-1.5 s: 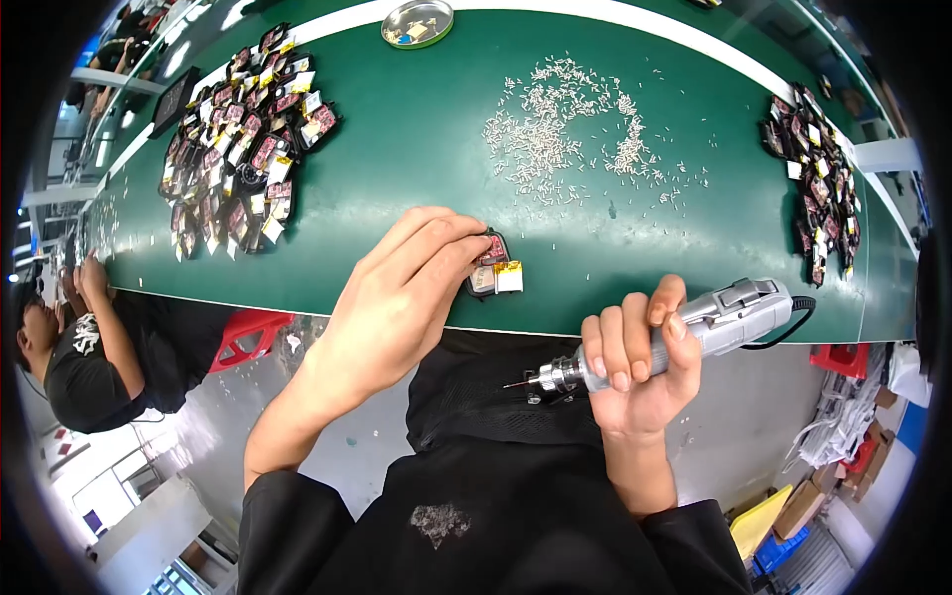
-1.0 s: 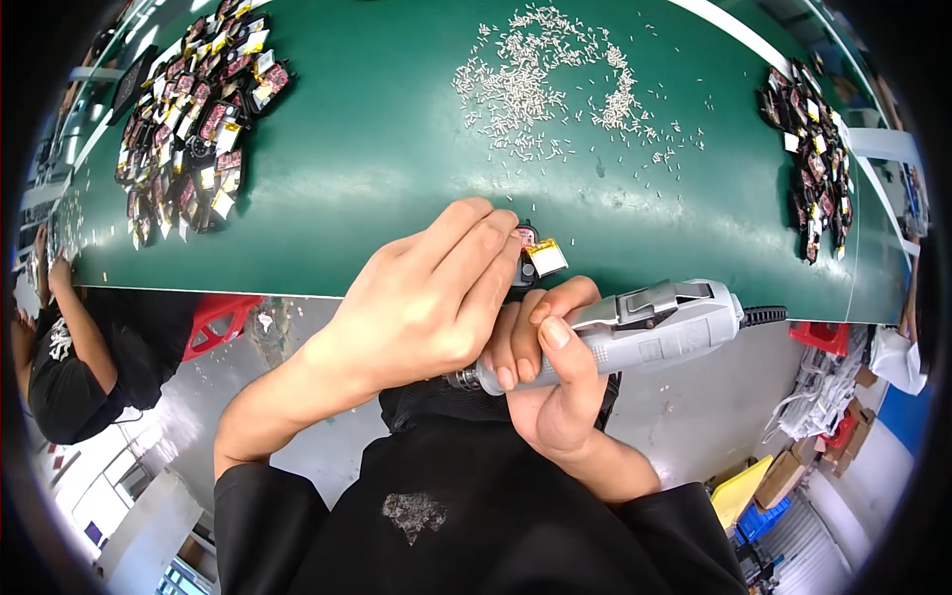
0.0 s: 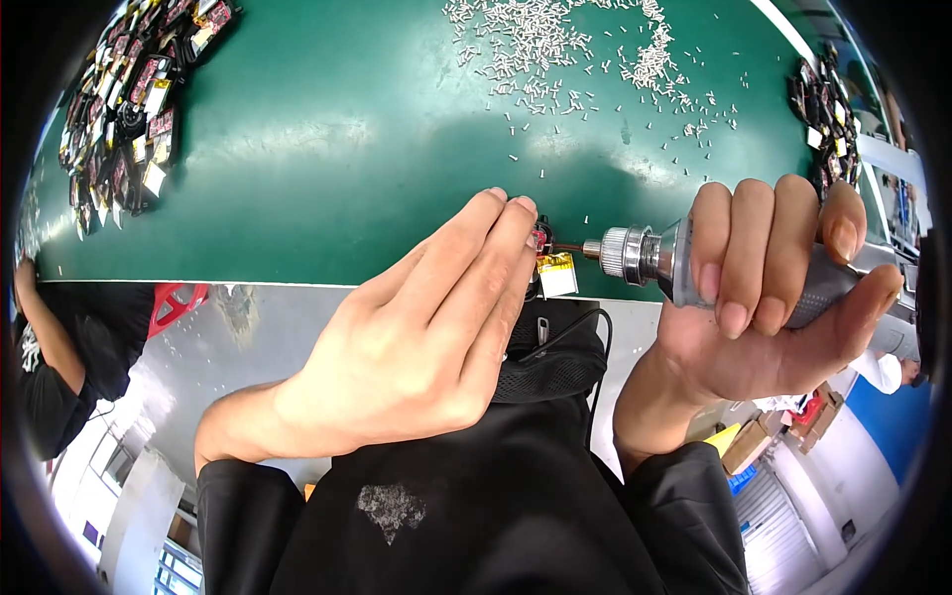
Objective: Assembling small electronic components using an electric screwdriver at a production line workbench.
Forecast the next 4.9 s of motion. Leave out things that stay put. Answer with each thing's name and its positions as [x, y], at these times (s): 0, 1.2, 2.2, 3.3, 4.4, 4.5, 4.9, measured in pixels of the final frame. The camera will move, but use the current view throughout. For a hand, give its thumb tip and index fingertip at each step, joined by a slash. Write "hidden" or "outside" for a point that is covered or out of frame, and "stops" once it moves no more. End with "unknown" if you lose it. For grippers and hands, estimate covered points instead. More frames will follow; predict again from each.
silver electric screwdriver: [766, 274] [818, 308] [762, 296] [775, 350] [748, 286] [743, 282] [750, 290]
small black module with red circuit board and battery: [544, 257] [157, 113] hidden hidden hidden hidden hidden
left hand: [477, 304]/[508, 236] [169, 139]/[150, 73] [440, 109]/[457, 93] [568, 316]/[557, 352] unknown
right hand: [901, 287]/[851, 258] [850, 296]/[822, 282] [783, 270]/[769, 273] [875, 347]/[862, 336] [759, 261]/[742, 258] stops

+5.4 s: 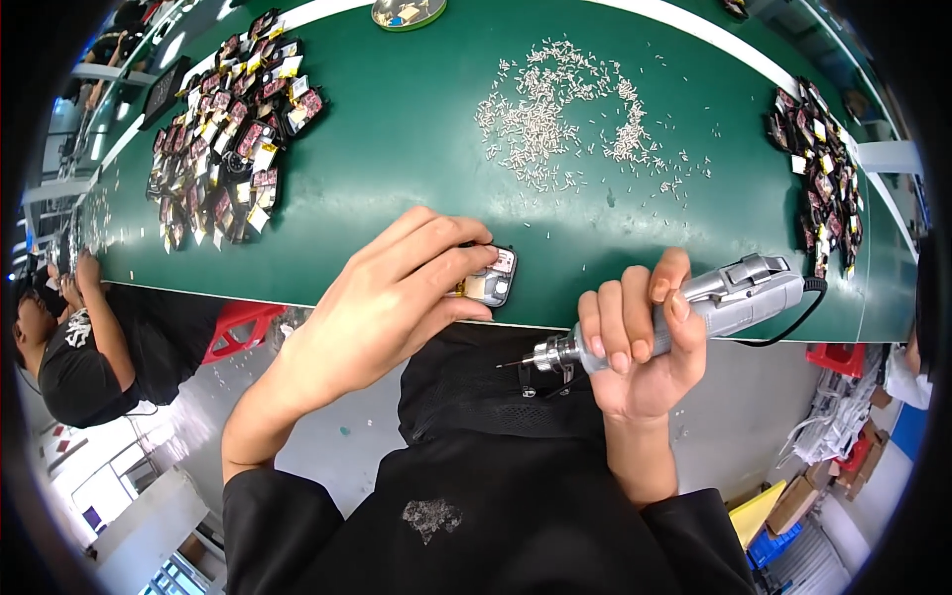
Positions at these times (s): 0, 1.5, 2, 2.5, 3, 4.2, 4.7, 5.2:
silver electric screwdriver: [675, 318] [687, 297] [655, 274] [686, 271] [743, 307] [738, 312] [738, 309] [745, 319]
small black module with red circuit board and battery: [488, 277] [526, 304] [527, 310] [528, 301] hidden hidden hidden hidden
tiny silver screw: [500, 366] [534, 302] hidden hidden hidden hidden hidden hidden
left hand: [478, 316]/[494, 254] [479, 329]/[507, 285] [486, 322]/[506, 290] [485, 333]/[514, 290] [207, 128]/[189, 107] [434, 116]/[451, 93] [435, 103]/[448, 85] [525, 234]/[516, 242]
right hand: [681, 292]/[668, 294] [793, 257]/[739, 259] [743, 217]/[686, 249] [646, 295]/[639, 266] [759, 284]/[741, 288] [746, 291]/[733, 297] [746, 289]/[734, 293] [770, 288]/[756, 292]

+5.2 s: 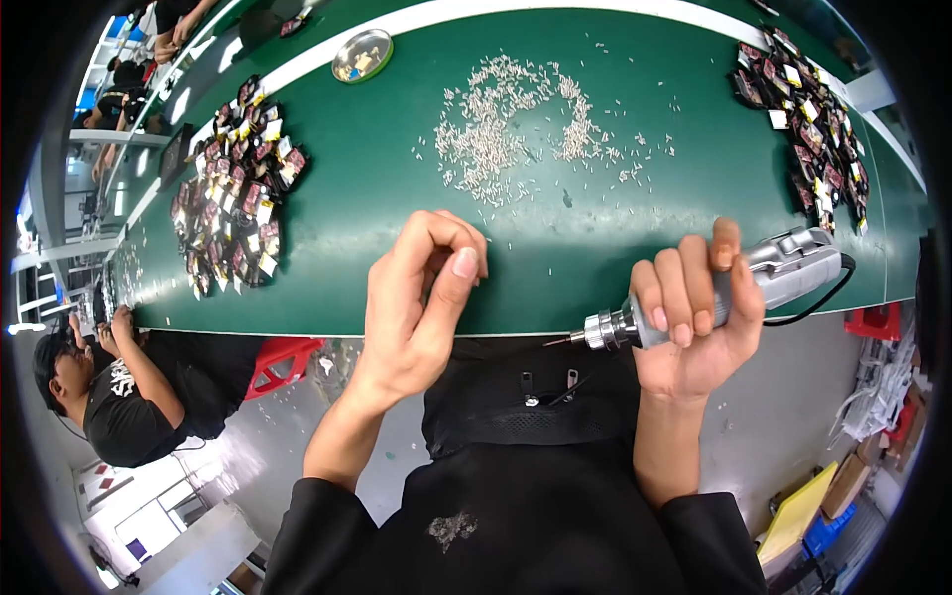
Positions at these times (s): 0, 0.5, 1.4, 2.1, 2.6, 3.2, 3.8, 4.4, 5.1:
silver electric screwdriver: [717, 295] [727, 324] [750, 305] [702, 279] [693, 283] [588, 354] [578, 346] [616, 276] [594, 252]
small black module with red circuit board and battery: hidden hidden hidden [269, 49] [413, 219] [466, 271] [505, 294] [509, 305] [511, 305]
tiny silver screw: hidden [552, 327] [568, 302] hidden hidden [439, 415] [462, 363] [489, 301] [488, 288]
left hand: [471, 246]/[469, 255] [542, 312]/[554, 328] [486, 258]/[504, 238] [273, 50]/[257, 49] [381, 226]/[401, 172] [444, 282]/[455, 257] [478, 325]/[485, 286] [469, 337]/[487, 288] [474, 332]/[485, 286]
right hand: [741, 255]/[723, 263] [827, 285]/[806, 279] [822, 273]/[802, 271] [705, 254]/[691, 260] [707, 253]/[691, 260] [567, 337]/[562, 338] [527, 339]/[526, 333] [755, 228]/[640, 221] [687, 165]/[594, 182]

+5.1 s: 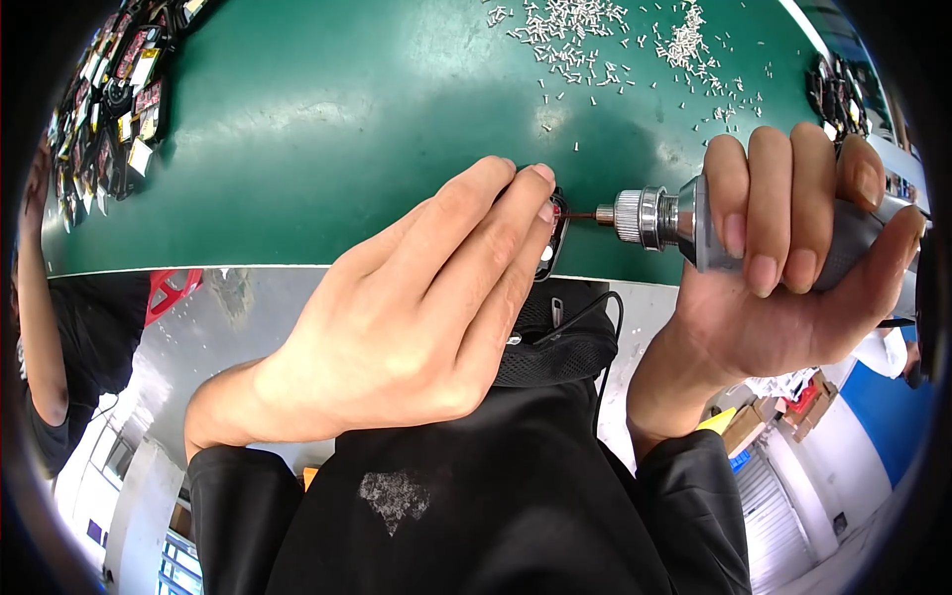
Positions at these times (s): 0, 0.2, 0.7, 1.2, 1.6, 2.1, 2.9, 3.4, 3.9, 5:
silver electric screwdriver: [776, 235] [776, 233] [777, 243] [902, 267] [813, 285] [789, 278] [824, 334] [814, 353] [811, 339] [775, 277]
tiny silver screw: hidden hidden hidden hidden hidden hidden [602, 243] [639, 326] hidden hidden
left hand: [476, 263]/[523, 199] [473, 264]/[528, 199] [479, 262]/[531, 203] [484, 266]/[551, 207] unknown

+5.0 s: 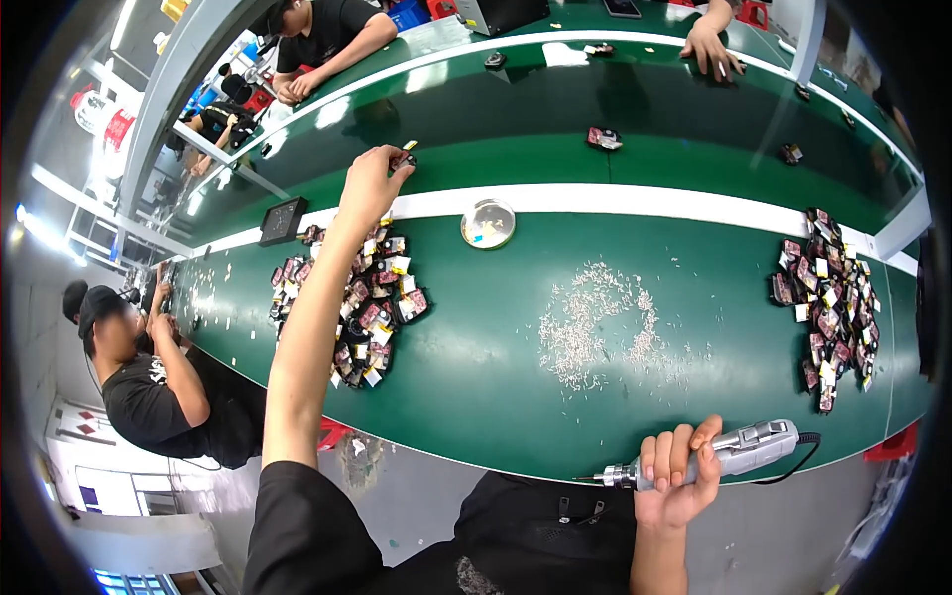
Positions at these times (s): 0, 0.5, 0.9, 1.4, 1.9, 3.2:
silver electric screwdriver: [707, 458] [655, 488] [626, 493] [665, 473] [644, 452] [710, 452]
small black module with red circuit board and battery: [403, 158] [566, 446] [581, 449] [582, 460] [582, 461] hidden
left hand: [409, 168]/[400, 155] [549, 456]/[564, 433] [554, 461]/[567, 440] [542, 478]/[564, 449] [549, 468]/[564, 449] [449, 370]/[458, 353]
right hand: [711, 440]/[702, 445] [650, 484]/[644, 481] [599, 482]/[594, 479] [725, 458]/[690, 458] [694, 424]/[662, 435] [724, 431]/[713, 435]

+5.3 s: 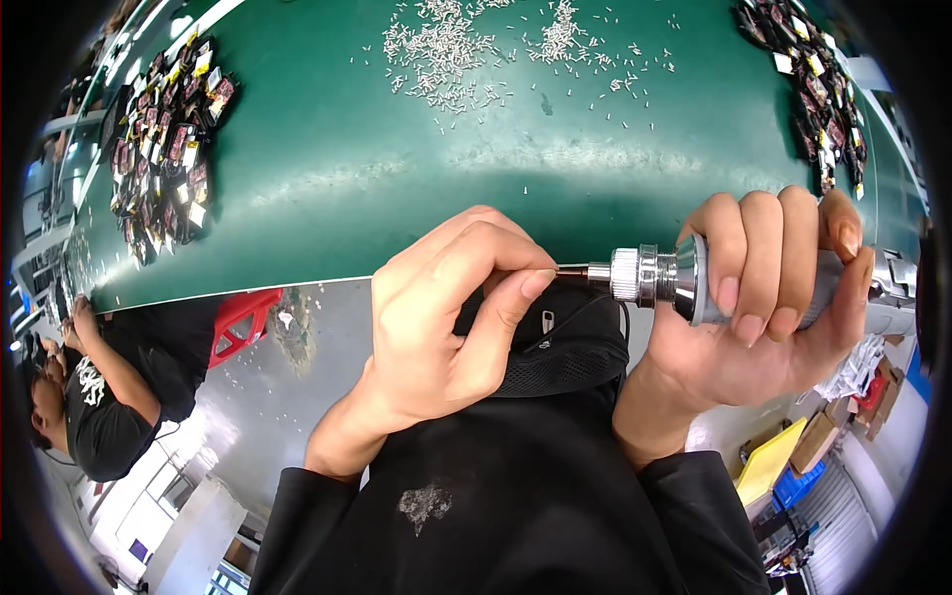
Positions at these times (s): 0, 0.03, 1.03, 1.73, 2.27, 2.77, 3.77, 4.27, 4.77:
silver electric screwdriver: [759, 283] [761, 279] [711, 197] [696, 217] [585, 278] [575, 270] [619, 146] [599, 118] [657, 91]
small black module with red circuit board and battery: hidden hidden outside [367, 184] [417, 193] [470, 209] [477, 224] [484, 209] [466, 214]
left hand: [537, 264]/[532, 267] [538, 263]/[536, 268] outside [342, 220]/[358, 160] [399, 205]/[406, 174] [437, 253]/[446, 197] [439, 263]/[452, 202] [450, 269]/[455, 214] [443, 258]/[446, 205]
right hand: [874, 256]/[853, 242] [872, 256]/[851, 242] [712, 165]/[693, 174] [719, 171]/[699, 181] [543, 269]/[535, 269] [492, 266]/[491, 259] [797, 46]/[661, 46] [655, 21]/[624, 90] [675, 74]/[651, 83]

